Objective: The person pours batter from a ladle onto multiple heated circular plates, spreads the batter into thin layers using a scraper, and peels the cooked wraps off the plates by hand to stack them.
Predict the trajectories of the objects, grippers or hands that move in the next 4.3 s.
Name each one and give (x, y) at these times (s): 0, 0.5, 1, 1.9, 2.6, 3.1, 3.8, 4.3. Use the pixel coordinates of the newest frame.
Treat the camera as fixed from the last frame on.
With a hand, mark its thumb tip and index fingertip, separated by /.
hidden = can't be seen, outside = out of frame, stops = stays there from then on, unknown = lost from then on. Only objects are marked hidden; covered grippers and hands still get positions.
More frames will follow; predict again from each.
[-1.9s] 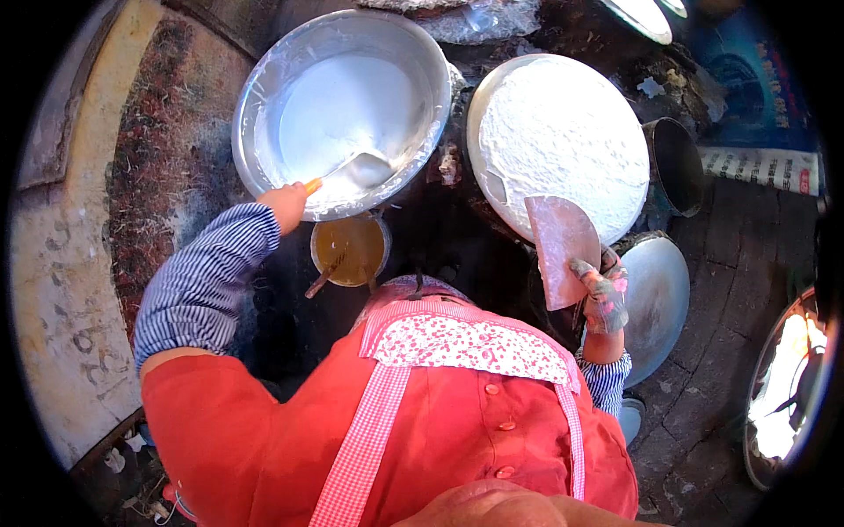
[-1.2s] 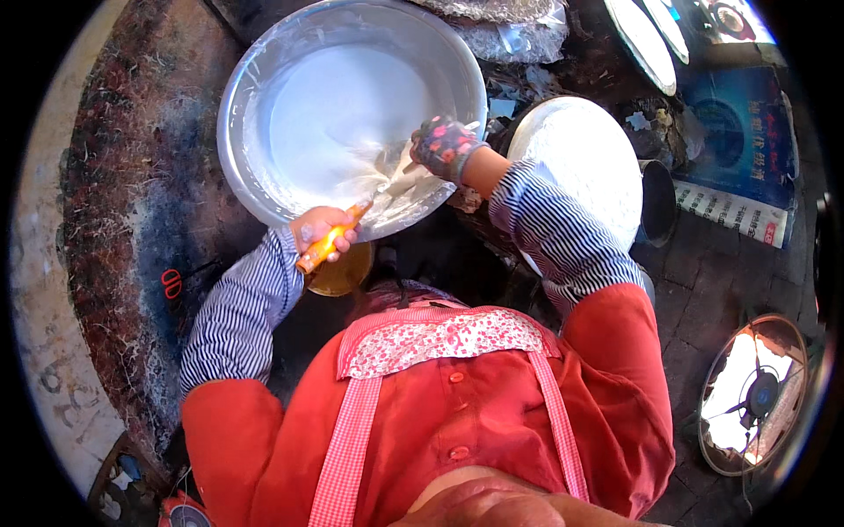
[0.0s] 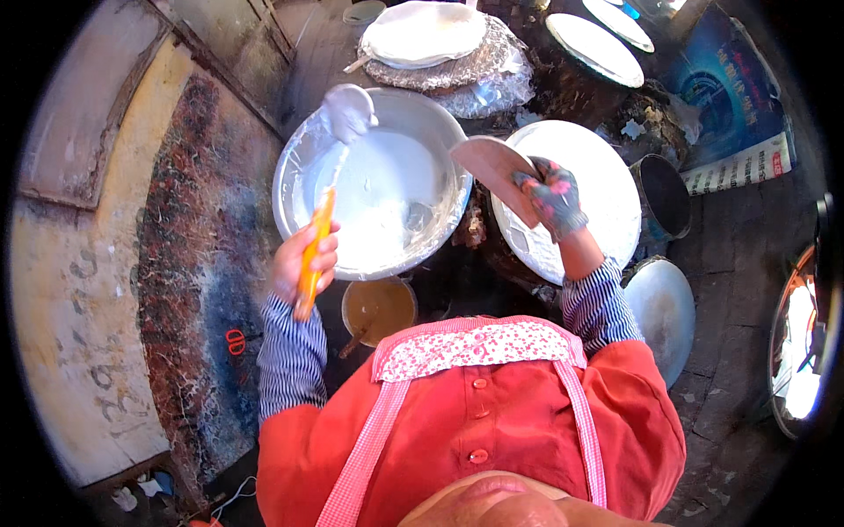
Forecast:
metal ladle with orange handle: (330, 191) (331, 233) (566, 233) (669, 318) (667, 276) (660, 270) (620, 192) (591, 171)
half-moon scraper: (498, 171) (554, 238) (617, 372) (646, 404) (689, 336) (693, 336) (665, 291) (652, 298)
left hand: (311, 228)/(334, 227) (310, 260)/(327, 264) (527, 262)/(524, 264) (644, 310)/(659, 303) (638, 286)/(650, 273) (638, 282)/(642, 277) (600, 239)/(606, 220) (575, 225)/(581, 206)
right hand: (521, 183)/(517, 166) (570, 249)/(571, 235) (621, 381)/(622, 375) (647, 410)/(647, 411) (683, 350)/(684, 351) (687, 338)/(686, 339) (671, 308)/(672, 310) (661, 319)/(664, 306)

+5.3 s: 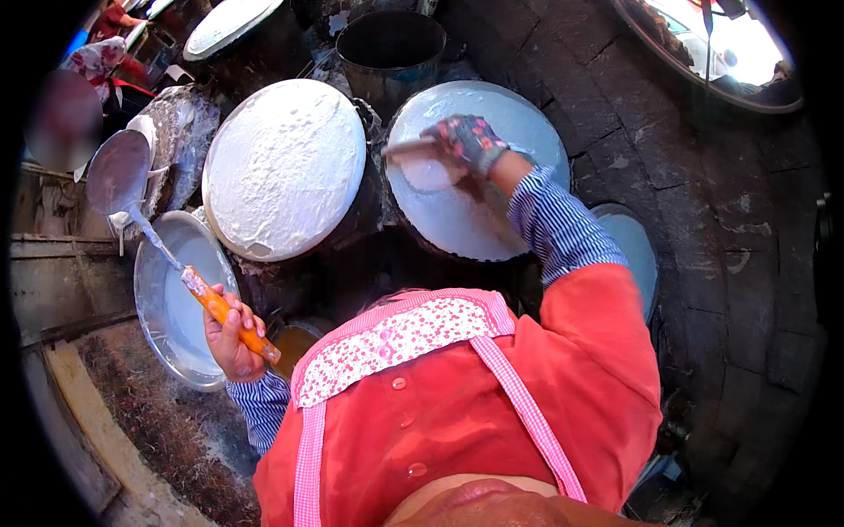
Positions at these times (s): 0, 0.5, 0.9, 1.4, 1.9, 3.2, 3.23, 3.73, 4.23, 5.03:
metal ladle with orange handle: (182, 269) (185, 296) (194, 315) (206, 292) (244, 274) (341, 258) (339, 258) (307, 265) (272, 215) (278, 202)
half-moon scraper: (419, 152) (414, 173) (485, 214) (473, 217) (486, 209) (527, 157) (525, 150) (525, 102) (553, 145) (479, 150)
left hand: (235, 311)/(219, 286) (242, 334)/(225, 310) (251, 349)/(233, 326) (258, 332)/(243, 307) (283, 321)/(271, 294) (363, 327)/(361, 296) (361, 328)/(359, 297) (334, 331)/(332, 301) (286, 277)/(292, 252) (281, 260)/(289, 239)
right hand: (448, 143)/(431, 134) (439, 155)/(422, 152) (506, 189)/(491, 193) (491, 220)/(502, 213) (499, 221)/(511, 214) (547, 162)/(545, 149) (546, 154)/(544, 142) (550, 121)/(550, 110) (548, 154)/(552, 154) (503, 162)/(504, 150)

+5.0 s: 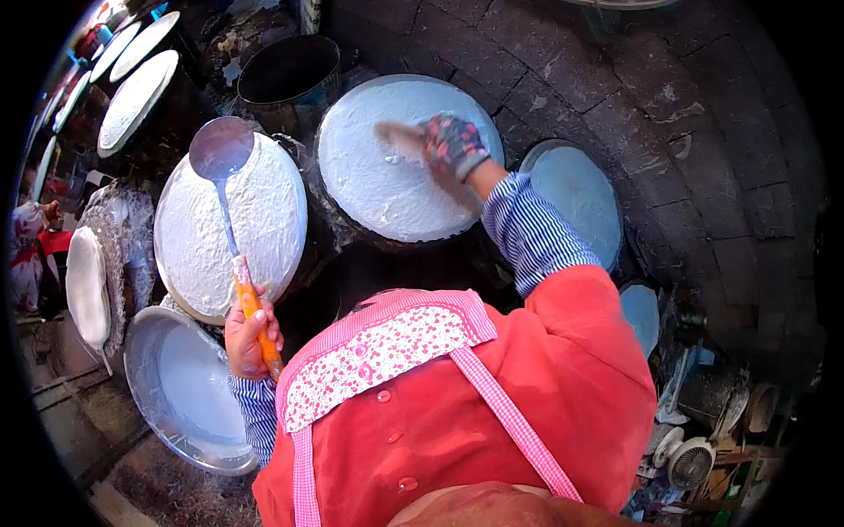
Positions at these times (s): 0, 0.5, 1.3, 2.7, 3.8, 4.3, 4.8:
metal ladle with orange handle: (237, 257) (317, 228) (356, 191) (258, 283) (313, 276) (307, 265) (392, 275)
half-moon scraper: (404, 138) (467, 149) (366, 122) (490, 189) (564, 224) (634, 232) (660, 453)
thin round white wrap: (576, 203) (576, 203) (576, 203) (576, 203) (592, 218) (629, 225) (703, 401)
left hand: (261, 311)/(261, 289) (330, 282)/(325, 264) (337, 238)/(360, 234) (269, 350)/(286, 317) (320, 332)/(331, 300) (305, 325)/(322, 297) (355, 328)/(382, 304)
right hand: (430, 141)/(426, 130) (474, 159)/(473, 151) (407, 127)/(399, 114) (511, 180)/(497, 167) (537, 209)/(527, 208) (616, 209)/(612, 205) (683, 452)/(692, 441)

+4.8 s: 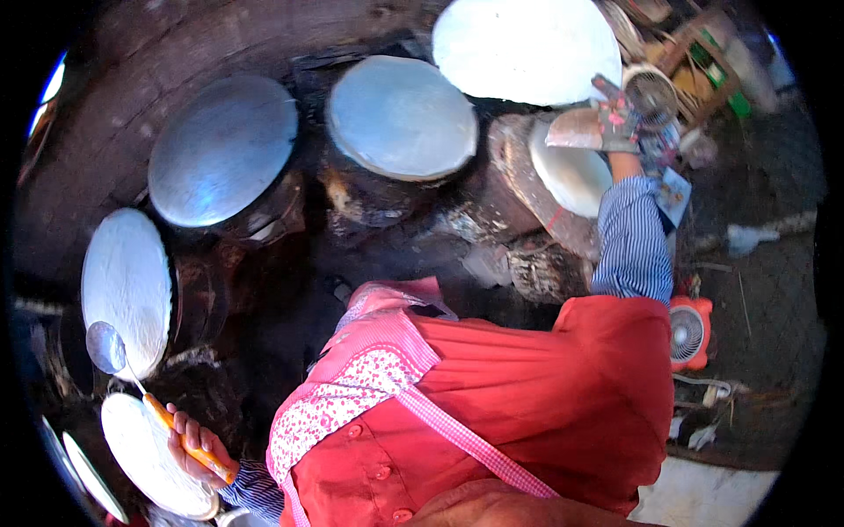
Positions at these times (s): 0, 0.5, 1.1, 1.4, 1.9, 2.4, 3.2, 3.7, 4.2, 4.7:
metal ladle with orange handle: (145, 394) (160, 360) (191, 347) (228, 438) (206, 384) (220, 331) (240, 363) (315, 355) (308, 323) (296, 310)
half-moon scraper: (575, 129) (584, 228) (456, 107) (418, 98) (545, 81) (609, 224) (530, 194) (302, 310) (311, 287) (299, 304)
thin round white wrap: (525, 46) (577, 168) (586, 147) (586, 147) (586, 147) hidden hidden hidden hidden hidden
thin round white wrap: (400, 117) (400, 117) (387, 124) (372, 140) (437, 78) (585, 143) (570, 153) stops
left hand: (168, 432)/(166, 405) (184, 409)/(184, 372) (230, 410)/(227, 367) (276, 475)/(260, 436) (244, 433)/(238, 393) (241, 387)/(245, 350) (272, 402)/(275, 377) (321, 365)/(336, 363) (319, 336)/(334, 330) (294, 330)/(315, 319)
right hand: (594, 99)/(586, 82) (605, 208)/(606, 207) (448, 79)/(446, 67) (416, 76)/(415, 68) (545, 39)/(542, 30) (617, 184)/(613, 178) (524, 157)/(515, 174) (270, 287)/(293, 303) (285, 268)/(299, 290) (325, 318)/(319, 315)

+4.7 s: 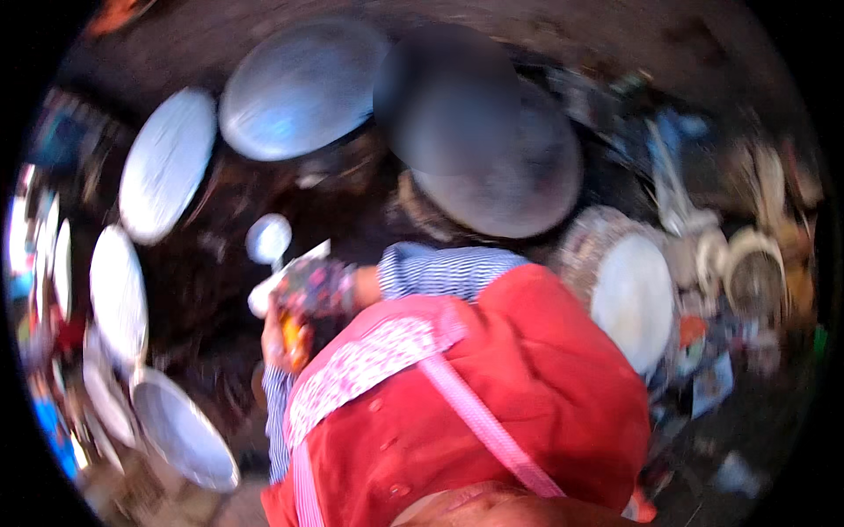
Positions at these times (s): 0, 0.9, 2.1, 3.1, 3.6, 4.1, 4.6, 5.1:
metal ladle with orange handle: (281, 279) (275, 290) (262, 321) (262, 306) (257, 326) (215, 432) (236, 422) (212, 412)
half-moon scraper: (283, 278) (284, 278) (267, 314) (266, 297) (253, 313) (160, 287) (153, 287) (135, 294)
dark wiping cloth: hidden (595, 108) (519, 75) (606, 109) hidden hidden hidden hidden
left hand: (269, 295)/(291, 298) (266, 300)/(284, 295) (257, 336)/(268, 330) (259, 324)/(269, 320) (259, 338)/(265, 328) (223, 437)/(229, 432) (244, 432)/(251, 431) (227, 416)/(230, 419)
right hand: (293, 308)/(291, 301) (589, 123)/(602, 121) (506, 94)/(502, 87) (598, 125)/(600, 118) (291, 312)/(266, 317) (167, 294)/(162, 275) (152, 286)/(151, 275) (136, 290)/(134, 285)

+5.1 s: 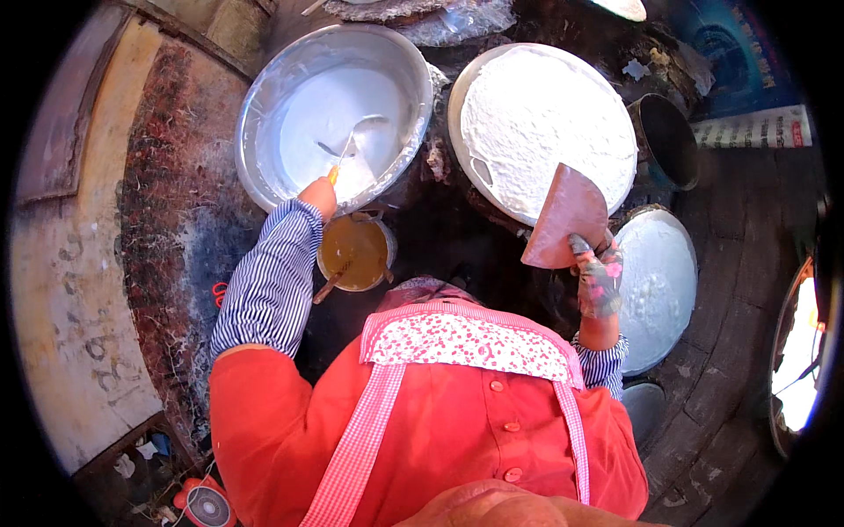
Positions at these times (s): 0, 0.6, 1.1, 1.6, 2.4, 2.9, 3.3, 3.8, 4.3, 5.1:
metal ladle with orange handle: (336, 167) (345, 181) (295, 149) (289, 172) (296, 149) (614, 386) (616, 449) (639, 432) (649, 419) (638, 419)
half-moon scraper: (567, 217) (523, 176) (394, 43) (450, 123) (554, 235) (571, 458) (523, 489) (542, 484) (572, 479) (616, 467)
left hand: (328, 199)/(324, 196) (335, 187)/(337, 199) (275, 179)/(298, 183) (280, 193)/(295, 200) (284, 173)/(299, 177) (593, 391)/(593, 380) (603, 446)/(608, 440) (641, 408)/(646, 423) (649, 396)/(655, 414) (633, 398)/(643, 409)
right hand: (573, 238)/(579, 224) (534, 201)/(544, 174) (428, 55)/(427, 28) (476, 130)/(483, 104) (570, 251)/(578, 242) (567, 466)/(568, 464) (519, 497)/(510, 498) (531, 488)/(532, 494) (565, 485)/(562, 487) (618, 467)/(614, 471)

